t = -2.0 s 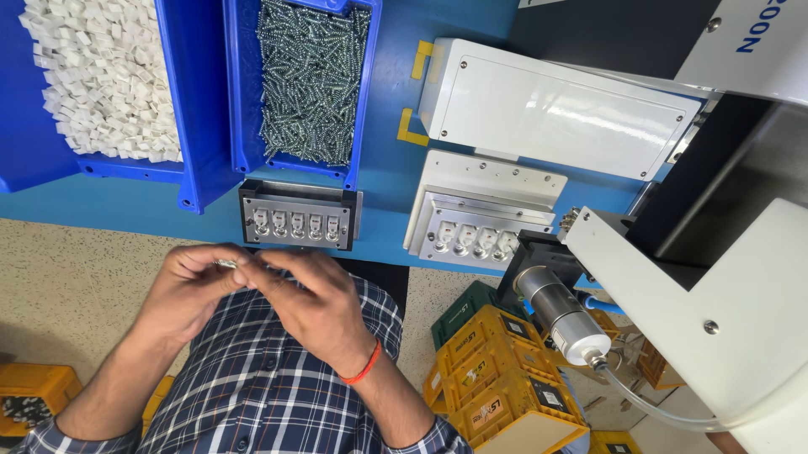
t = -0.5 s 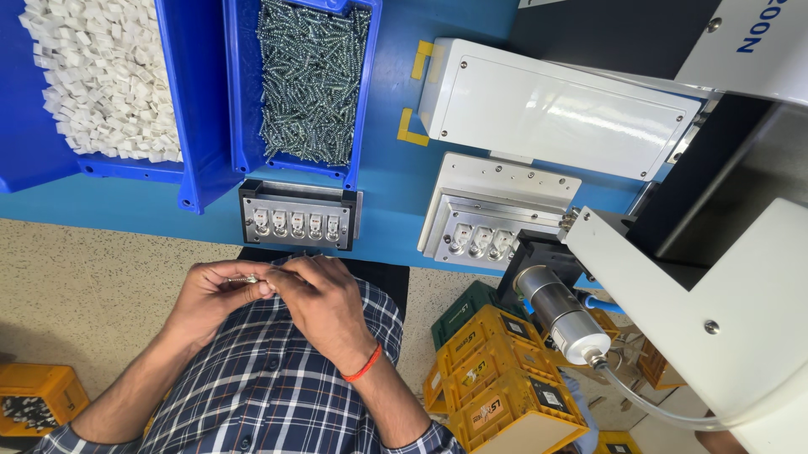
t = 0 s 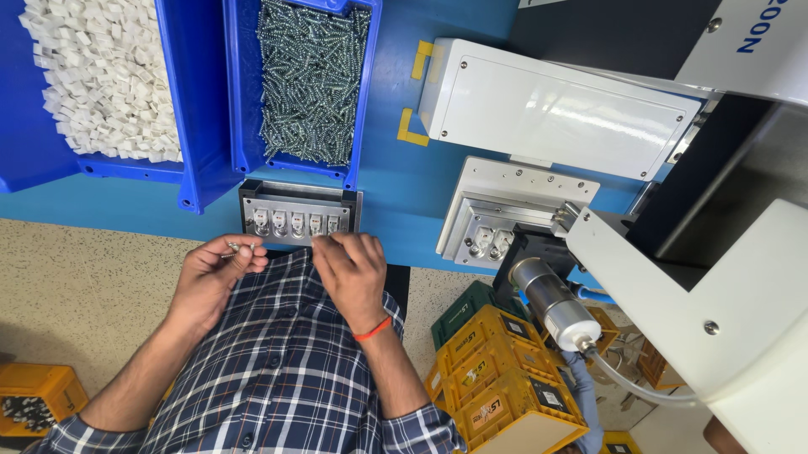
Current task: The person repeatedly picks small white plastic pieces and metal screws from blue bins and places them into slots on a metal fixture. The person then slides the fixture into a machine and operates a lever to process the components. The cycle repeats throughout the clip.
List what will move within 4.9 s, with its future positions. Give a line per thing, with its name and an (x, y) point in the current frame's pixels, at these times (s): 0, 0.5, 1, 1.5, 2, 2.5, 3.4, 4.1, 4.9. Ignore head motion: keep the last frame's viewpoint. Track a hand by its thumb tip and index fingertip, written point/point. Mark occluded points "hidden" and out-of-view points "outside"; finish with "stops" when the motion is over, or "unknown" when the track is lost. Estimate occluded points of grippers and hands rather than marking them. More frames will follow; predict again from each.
handful of metal screws: (237, 248) (256, 257) (257, 245) (247, 253) (250, 266) (236, 248) (242, 255) hidden hidden
left hand: (247, 251)/(259, 243) (268, 261)/(279, 257) (263, 255)/(280, 239) (253, 264)/(262, 238) (264, 276)/(271, 258) (233, 249)/(241, 246) (242, 254)/(256, 250) (227, 266)/(207, 233) (63, 52)/(105, 74)
right hand: (315, 250)/(320, 241) (285, 267)/(285, 250) (295, 253)/(299, 245) (274, 253)/(274, 233) (263, 277)/(262, 266) (280, 244)/(283, 235) (255, 265)/(253, 258) (260, 233)/(252, 217) (299, 284)/(305, 268)

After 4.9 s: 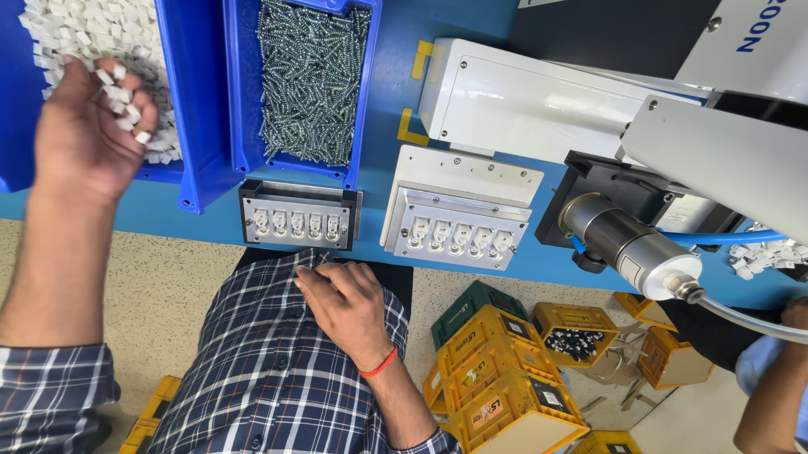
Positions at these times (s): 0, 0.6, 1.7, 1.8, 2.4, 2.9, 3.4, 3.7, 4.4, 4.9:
handful of small white plastic pieces: (120, 98) (82, 166) (246, 272) (246, 272) (249, 265) (255, 263) (260, 258) (273, 253) (247, 251) (250, 254)
left hand: (62, 57)/(104, 79) (66, 163)/(94, 208) (243, 259)/(263, 264) (243, 258)/(262, 264) (252, 268)/(261, 257) (254, 264)/(265, 252) (267, 265)/(273, 253) (278, 258)/(288, 244) (245, 243)/(262, 241) (248, 249)/(260, 242)
right hand: (297, 288)/(303, 271) (250, 312)/(260, 276) (333, 239)/(333, 228) (331, 236)/(332, 226) (328, 233)/(329, 223) (330, 233)/(332, 225) (310, 253)/(316, 235) (295, 257)/(296, 243) (313, 232)/(315, 225) (316, 226)/(314, 222)

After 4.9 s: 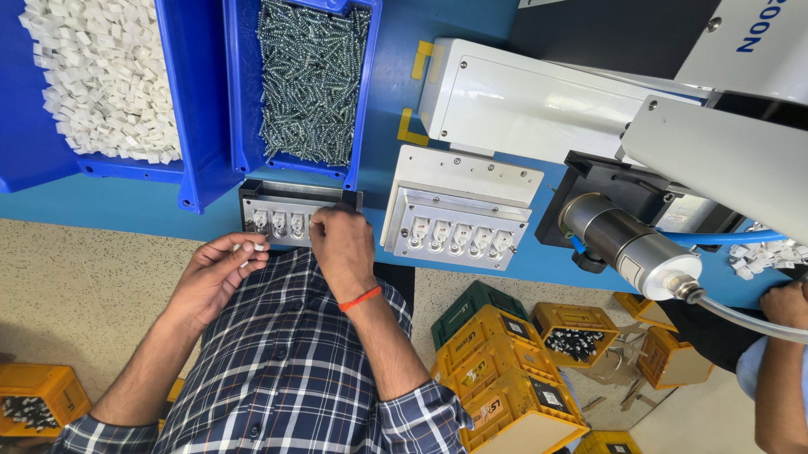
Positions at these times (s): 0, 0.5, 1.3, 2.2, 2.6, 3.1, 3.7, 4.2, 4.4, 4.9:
handful of small white plastic pieces: (250, 251) (248, 249) (240, 253) (240, 247) (224, 254) (218, 253) (126, 178) hidden hidden hidden
left hand: (248, 246)/(261, 239) (261, 249)/(270, 242) (240, 251)/(253, 243) (243, 250)/(258, 229) (223, 247)/(242, 227) (227, 256)/(233, 238) (128, 216)/(98, 164) (162, 233)/(158, 224) (211, 240)/(210, 225) (235, 247)/(230, 223)
right hand: (317, 224)/(315, 219) (276, 253)/(273, 246) (296, 221)/(294, 217) (271, 241)/(265, 235) (277, 223)/(276, 218) (264, 233)/(257, 223) (260, 225)/(253, 214) (260, 221)/(258, 216) (260, 218)/(258, 214) (295, 248)/(299, 222)

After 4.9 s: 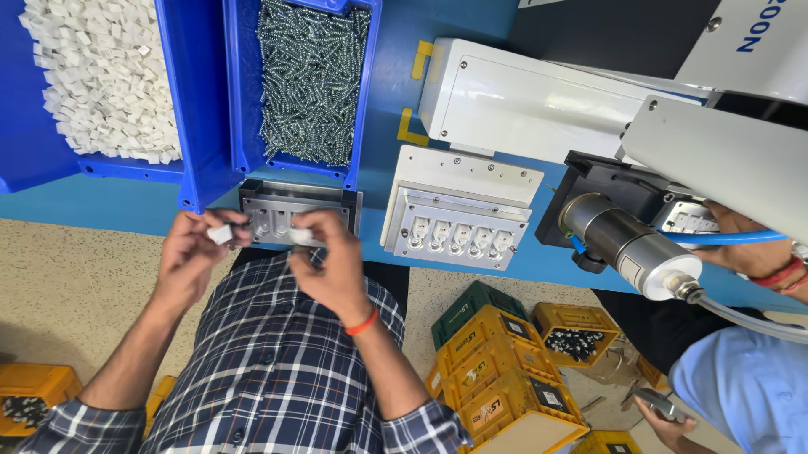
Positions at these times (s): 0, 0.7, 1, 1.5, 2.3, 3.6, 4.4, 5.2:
metal five-slot fixture plate: (284, 223) (284, 223) (284, 223) (298, 222) (588, 270) hidden hidden hidden
metal five-slot fixture plate: (461, 237) (461, 237) (461, 237) (461, 237) (461, 237) (322, 231) (335, 230) (335, 230)
metal five-slot fixture plate: (688, 218) (688, 218) (688, 218) (688, 218) (688, 218) (474, 262) (468, 241) (468, 241)
bunch of white plastic switch housings: (221, 235) (240, 243) (221, 256) (26, 188) hidden hidden hidden hidden
left hand: (233, 247)/(228, 224) (231, 243)/(245, 238) (192, 229)/(227, 225) outside (455, 273)/(465, 218) (302, 231)/(310, 199) (356, 282)/(351, 258) (345, 141)/(332, 112)
right hand: (293, 249)/(298, 223) (336, 233)/(328, 217) (218, 275)/(206, 262) (299, 238)/(284, 204) (593, 283)/(612, 265) (475, 285)/(496, 231) (653, 168)/(686, 158) (592, 253)/(582, 257)

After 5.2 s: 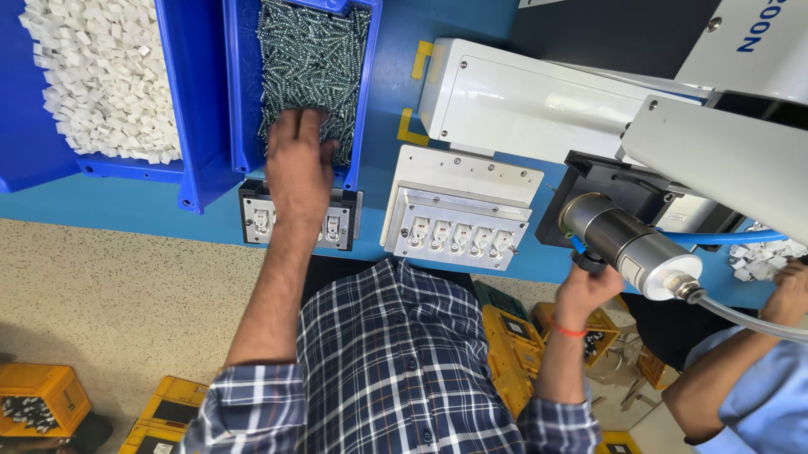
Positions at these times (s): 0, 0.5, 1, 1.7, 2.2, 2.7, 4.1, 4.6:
handful of metal screws: hidden (300, 148) (282, 147) (251, 259) (224, 276) (204, 272) (202, 272) (212, 268)
left hand: (335, 140)/(321, 111) (297, 150)/(299, 113) (274, 147)/(282, 128) (241, 256)/(254, 248) (217, 263)/(227, 264) (197, 255)/(208, 260) (197, 259)/(208, 261) (196, 257)/(220, 249)
right hand: (583, 250)/(574, 254) (485, 291)/(488, 283) (384, 302)/(383, 293) (375, 200)/(363, 180) (341, 242)/(340, 238) (251, 224)/(275, 182) (377, 211)/(374, 169) (392, 217)/(385, 195)

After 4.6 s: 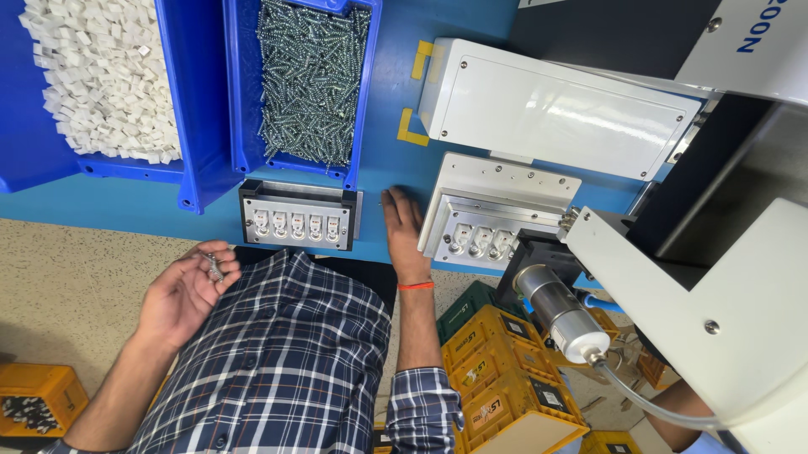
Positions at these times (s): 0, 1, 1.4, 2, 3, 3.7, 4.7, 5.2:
handful of metal screws: (213, 267) (229, 277) (238, 271) (246, 281) (255, 264) (242, 257) (257, 266) (235, 257)
left hand: (198, 257)/(222, 248) (221, 276)/(237, 262) (235, 279)/(252, 264) (259, 298)/(268, 274) (260, 266)/(271, 258) (245, 258)/(269, 249) (251, 268)/(258, 262) (235, 258)/(249, 251)
right hand: (395, 215)/(388, 193) (244, 310)/(242, 289) (256, 299)/(253, 287) (271, 301)/(274, 288) (278, 285)/(276, 277) (315, 236)/(316, 230) (273, 268)/(275, 260) (297, 232)/(296, 226)

